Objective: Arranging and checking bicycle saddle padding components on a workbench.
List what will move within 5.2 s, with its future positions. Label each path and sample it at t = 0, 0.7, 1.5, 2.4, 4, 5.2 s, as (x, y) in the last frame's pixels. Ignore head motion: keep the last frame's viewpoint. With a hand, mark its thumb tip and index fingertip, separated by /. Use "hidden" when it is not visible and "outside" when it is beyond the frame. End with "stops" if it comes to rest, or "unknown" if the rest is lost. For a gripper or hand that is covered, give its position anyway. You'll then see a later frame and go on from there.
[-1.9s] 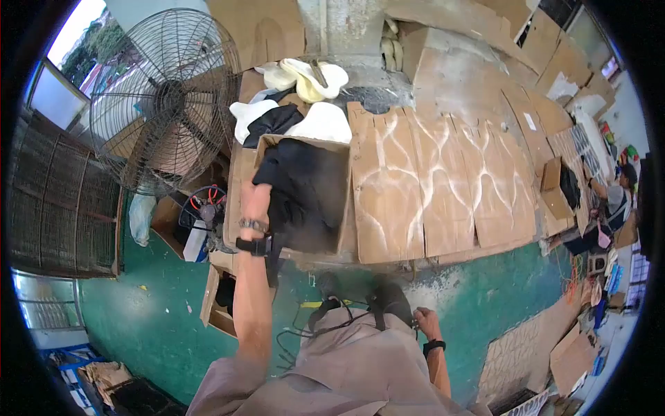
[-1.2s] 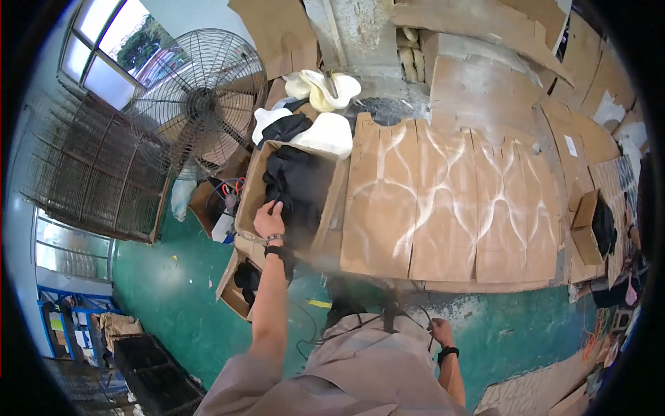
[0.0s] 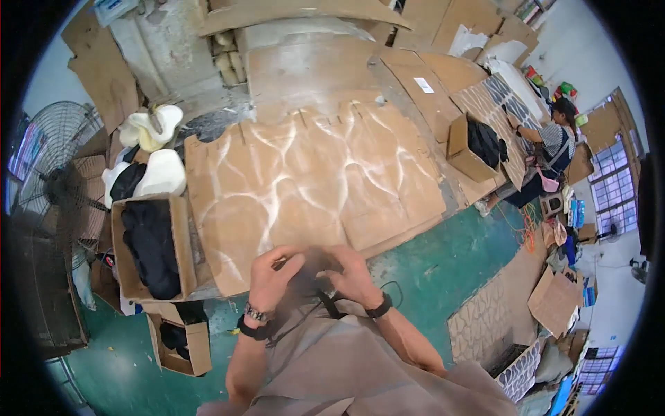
black saddle-shaped pad with centre slot: (312, 268) (405, 216) (409, 198) (430, 171) (433, 189) (396, 201)
left hand: (300, 259)/(301, 249) (387, 241)/(383, 246) (427, 203)/(414, 191) (424, 174)/(403, 160) (415, 171)/(412, 174) (376, 183)/(373, 186)
right hand: (324, 272)/(324, 240) (404, 211)/(398, 205) (432, 197)/(423, 202) (454, 162)/(448, 159) (456, 168)/(453, 169) (416, 180)/(414, 180)

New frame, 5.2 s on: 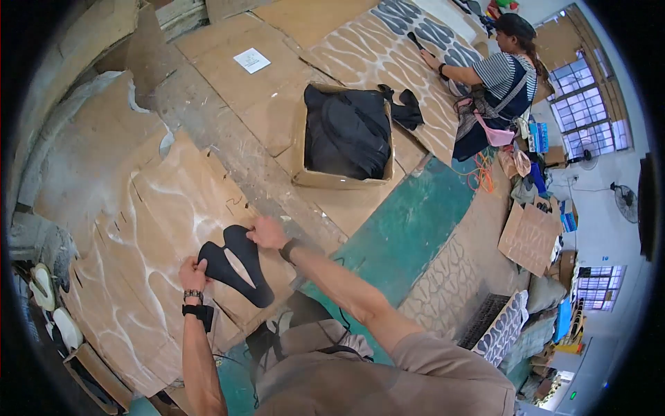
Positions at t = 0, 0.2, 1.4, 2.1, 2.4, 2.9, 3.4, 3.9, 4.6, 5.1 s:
black saddle-shaped pad with centre slot: (238, 266) (234, 266) (224, 238) (248, 259) (250, 260) (240, 270) stops
cardboard sheet with white saddle outlines: (156, 260) (156, 260) (156, 260) (156, 260) (156, 260) (156, 260) (156, 260) (156, 260) (152, 262) (148, 271)
left hand: (203, 260)/(201, 265) (195, 261)/(195, 265) (205, 277)/(206, 269) (243, 302)/(241, 298) (246, 302)/(245, 298) (131, 395)/(91, 368) unknown
right hand: (249, 236)/(249, 232) (243, 234)/(245, 231) (256, 223)/(252, 226) (283, 268)/(281, 265) (287, 270)/(284, 266) (292, 266)/(293, 259) (278, 269)/(277, 260) (246, 279)/(247, 268) (221, 348)/(221, 338) (143, 387)/(141, 370)

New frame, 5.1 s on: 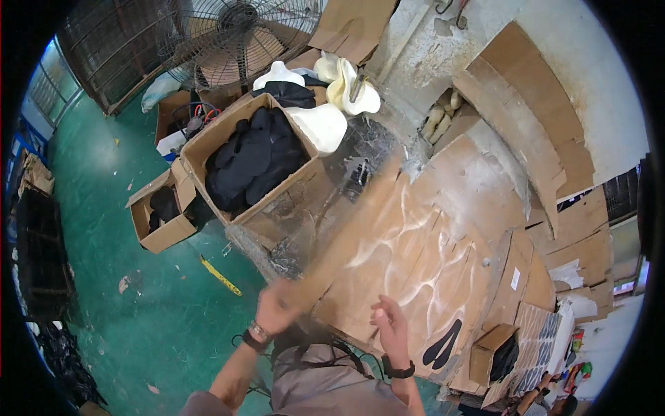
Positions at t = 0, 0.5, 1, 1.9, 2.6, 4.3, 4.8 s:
cardboard sheet with white saddle outlines: (405, 265) (419, 277) (419, 279) (382, 258) stops
metal spray gun with green nozzle ring: hidden (339, 187) (349, 181) (253, 306) outside (477, 410) (490, 403)
left hand: (300, 304)/(299, 287) (319, 261)/(316, 244) (336, 188)/(338, 200) (250, 381)/(248, 366) outside outside outside/(481, 415)
right hand: (377, 313)/(379, 301) (391, 306)/(395, 294) (384, 308)/(387, 300) (298, 367)/(314, 317) outside (450, 415)/(459, 407) (461, 411)/(469, 404)

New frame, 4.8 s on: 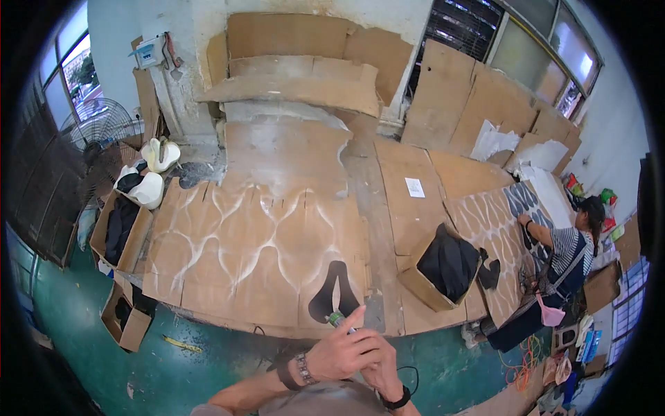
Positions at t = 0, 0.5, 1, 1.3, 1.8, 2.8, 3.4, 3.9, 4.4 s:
metal spray gun with green nozzle ring: (347, 328) (353, 331) (372, 333) (377, 339) (372, 335) (409, 306) (394, 318) (391, 326) (390, 333)
left hand: (368, 359)/(383, 353) (373, 369)/(383, 364) (381, 386)/(390, 380) (386, 389)/(396, 386) (384, 387)/(392, 381) (362, 347)/(365, 350) (362, 358)/(369, 353) (370, 361)/(374, 353) (369, 365)/(376, 357)
right hand: (352, 356)/(353, 342) (352, 356)/(359, 335) (363, 358)/(378, 330) (368, 361)/(382, 333) (371, 357)/(380, 332) (396, 313)/(392, 301) (378, 327)/(376, 316) (370, 335)/(375, 321) (367, 342)/(383, 316)

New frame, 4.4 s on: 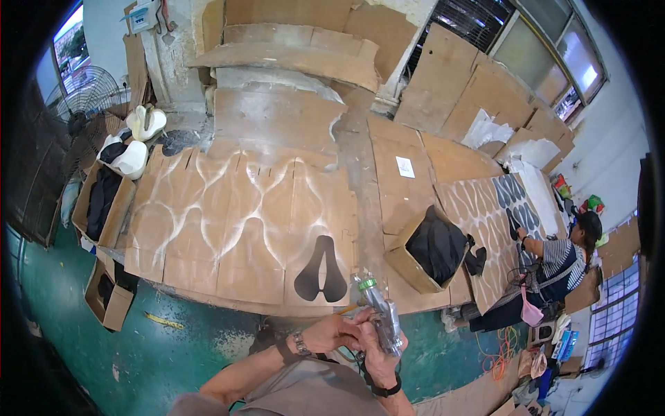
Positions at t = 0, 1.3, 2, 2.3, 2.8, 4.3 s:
metal spray gun with green nozzle ring: (382, 315) (375, 312) (373, 312) (374, 314) (372, 316) (347, 293)
left hand: (359, 347)/(366, 338) (353, 344)/(361, 332) (350, 339)/(357, 333) (346, 339)/(356, 338) (350, 344)/(356, 337) (362, 348)/(367, 341)
right hand: (361, 324)/(378, 298) (352, 317)/(371, 294) (351, 316)/(365, 298) (351, 319)/(370, 296) (350, 321)/(368, 297) (337, 322)/(349, 299)

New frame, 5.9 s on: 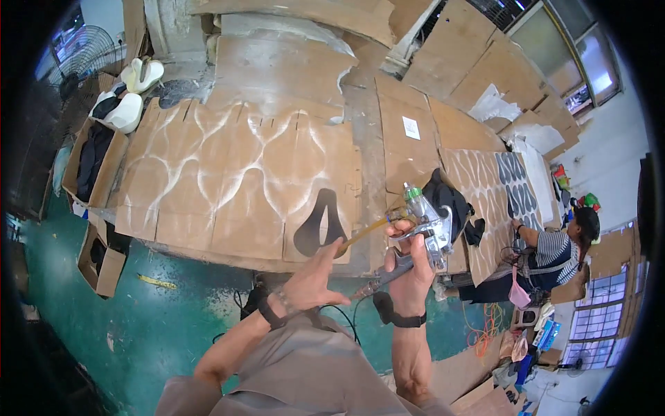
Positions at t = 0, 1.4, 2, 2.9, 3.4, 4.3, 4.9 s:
metal spray gun with green nozzle ring: (426, 227) (344, 344) (300, 330) (330, 299) (349, 312) (382, 314) (346, 293)
left hand: (348, 302)/(338, 239) (257, 290)/(257, 273) (232, 253)/(227, 251) (230, 259)/(222, 250) (226, 255)/(224, 250) (278, 282)/(275, 276) (355, 348)/(374, 342)
right hand: (424, 235)/(408, 220) (326, 345)/(347, 323) (282, 334)/(303, 313) (307, 302)/(314, 296) (326, 313)/(327, 311) (356, 316)/(375, 294) (322, 325)/(347, 299)

